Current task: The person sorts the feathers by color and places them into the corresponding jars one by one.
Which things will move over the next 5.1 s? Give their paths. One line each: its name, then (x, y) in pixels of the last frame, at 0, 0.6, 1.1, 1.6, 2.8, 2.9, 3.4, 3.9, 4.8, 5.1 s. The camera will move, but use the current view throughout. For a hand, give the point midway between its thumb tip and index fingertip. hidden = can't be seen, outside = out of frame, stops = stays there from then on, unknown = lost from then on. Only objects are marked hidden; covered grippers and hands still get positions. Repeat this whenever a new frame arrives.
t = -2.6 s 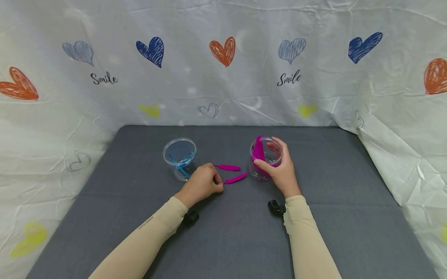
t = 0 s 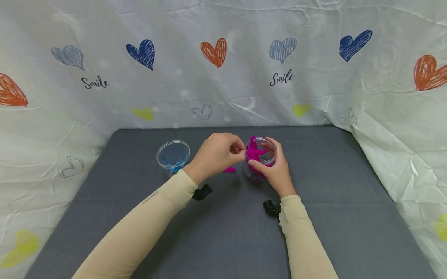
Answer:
pink feather: (228, 170) (228, 170) (228, 170) (228, 170) (223, 168) (223, 168) (224, 168) (227, 163) (243, 142) (254, 147)
left hand: (229, 154) (237, 155) (235, 154) (217, 154) (200, 167) (201, 167) (201, 172) (204, 171) (214, 145) (224, 146)

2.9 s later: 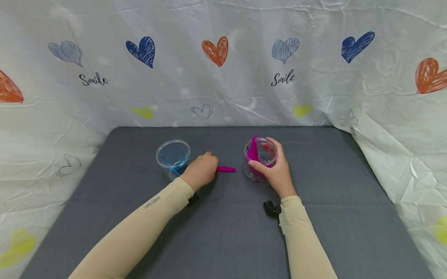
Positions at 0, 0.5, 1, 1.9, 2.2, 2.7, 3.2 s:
pink feather: (225, 169) (225, 169) (229, 164) (247, 144) (257, 149) (263, 152) hidden
left hand: (200, 167) (200, 172) (203, 171) (214, 145) (224, 147) (234, 150) (229, 147)

